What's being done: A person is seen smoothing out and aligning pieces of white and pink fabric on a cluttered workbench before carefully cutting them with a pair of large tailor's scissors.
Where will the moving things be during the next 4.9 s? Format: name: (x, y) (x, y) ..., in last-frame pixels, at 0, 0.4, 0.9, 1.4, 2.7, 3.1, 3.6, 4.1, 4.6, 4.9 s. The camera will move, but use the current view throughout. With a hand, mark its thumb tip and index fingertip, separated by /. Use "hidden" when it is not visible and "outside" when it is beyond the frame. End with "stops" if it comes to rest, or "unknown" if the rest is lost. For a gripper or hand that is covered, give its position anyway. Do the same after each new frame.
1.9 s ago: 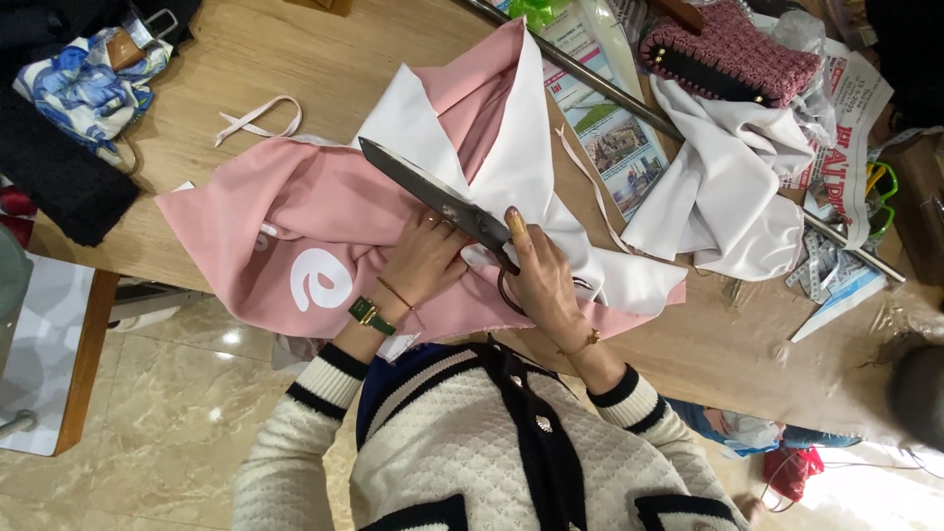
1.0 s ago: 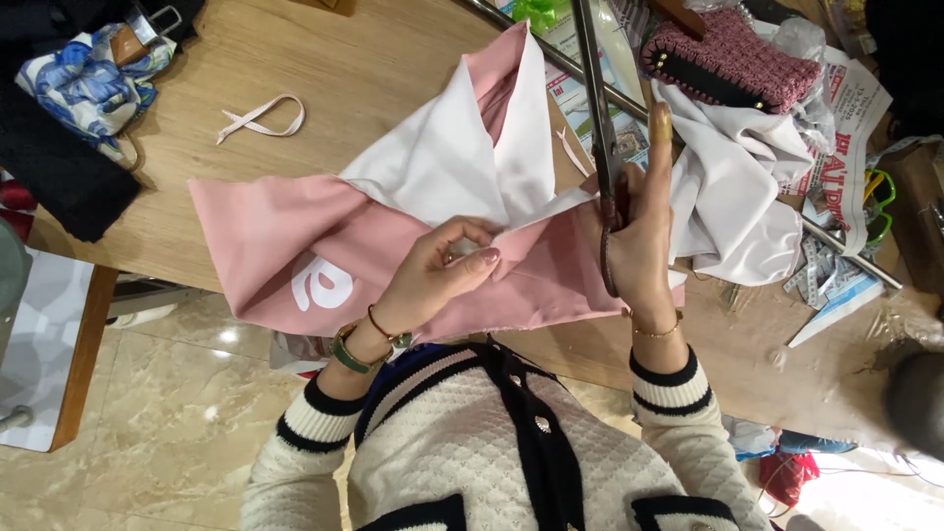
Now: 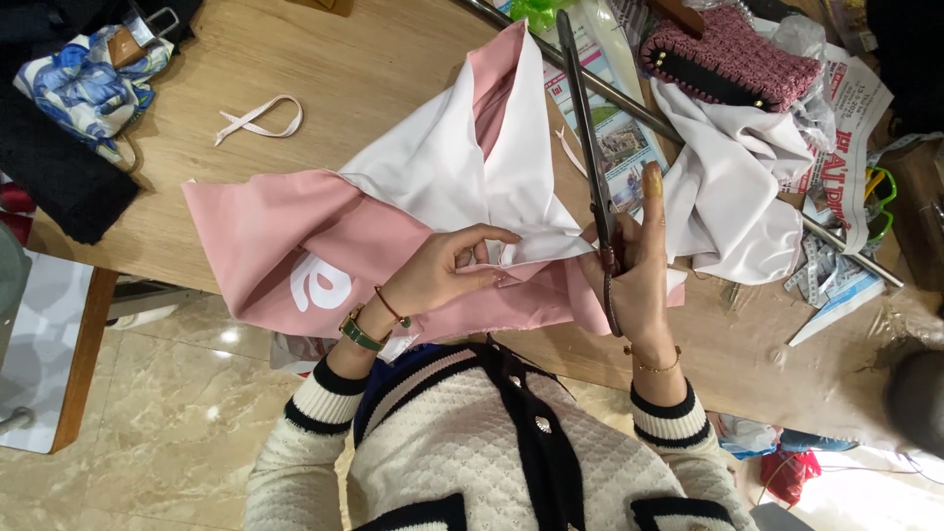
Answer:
large tailor's scissors: (596, 177) (598, 177) (605, 175) (627, 131) (616, 63) (562, 106) (578, 279) (574, 280) stops
pink and white fabric garment: (440, 224) (439, 224) (441, 224) (465, 238) (476, 232) (474, 228) (478, 222) (478, 227) stops
left hand: (501, 275)/(516, 239) (508, 264)/(513, 236) (503, 276)/(514, 259) (499, 213)/(523, 177) (514, 185)/(512, 188) (519, 194)/(523, 189) (489, 154)/(498, 154) (498, 164)/(504, 169) (510, 169)/(511, 167) (507, 164)/(510, 166)
right hand: (577, 247)/(660, 157) (583, 244)/(663, 161) (587, 238)/(671, 150) (617, 188)/(703, 96) (616, 125)/(677, 20) (575, 160)/(604, 67) (595, 327)/(578, 280) (587, 324)/(568, 278) stops

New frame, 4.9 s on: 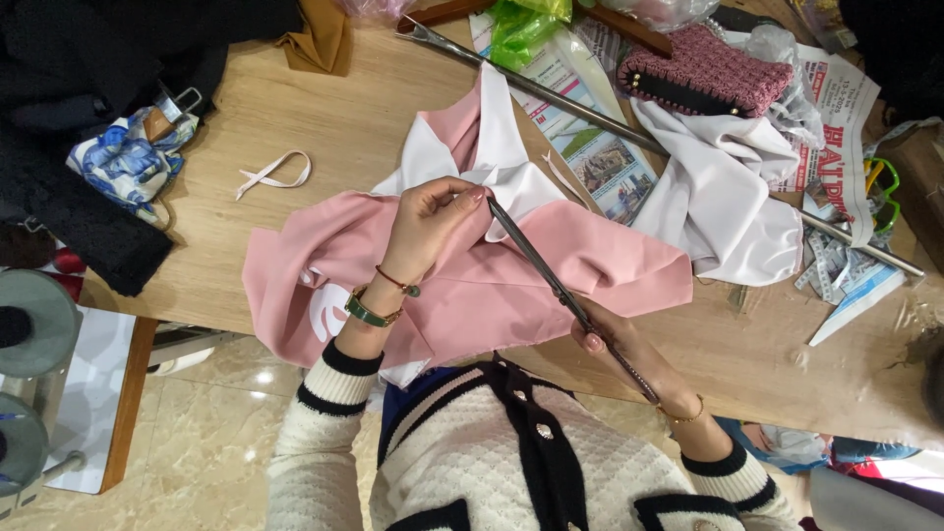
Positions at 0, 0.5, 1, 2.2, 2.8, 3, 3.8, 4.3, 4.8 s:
large tailor's scissors: (563, 295) (561, 294) (562, 296) (559, 298) (567, 294) (562, 299) (570, 296) (572, 309) (578, 308)
left hand: (487, 189)/(491, 191) (481, 197)/(485, 200) (481, 197)/(488, 203) (477, 207)/(485, 205) (471, 208)/(480, 208) (476, 202)/(483, 201) (471, 220)/(498, 210) (477, 216)/(489, 194) (480, 225)/(494, 198)
right hand: (582, 332)/(556, 290) (590, 337)/(552, 296) (585, 334)/(555, 296) (599, 338)/(548, 321) (564, 346)/(580, 290) (578, 343)/(568, 296) (573, 336)/(567, 290) (599, 354)/(564, 305) (605, 352)/(573, 302)

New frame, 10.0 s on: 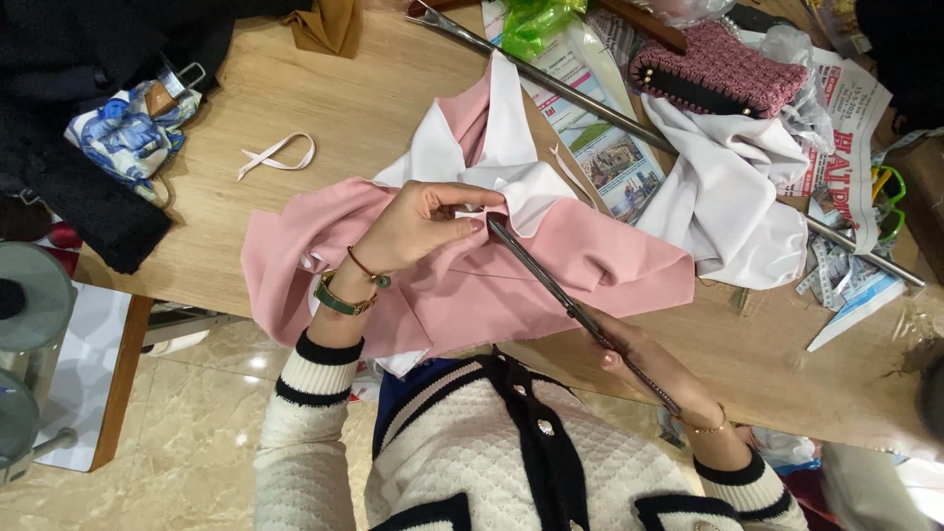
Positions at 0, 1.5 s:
right hand: (601, 349)/(567, 304) (586, 360)/(568, 294)

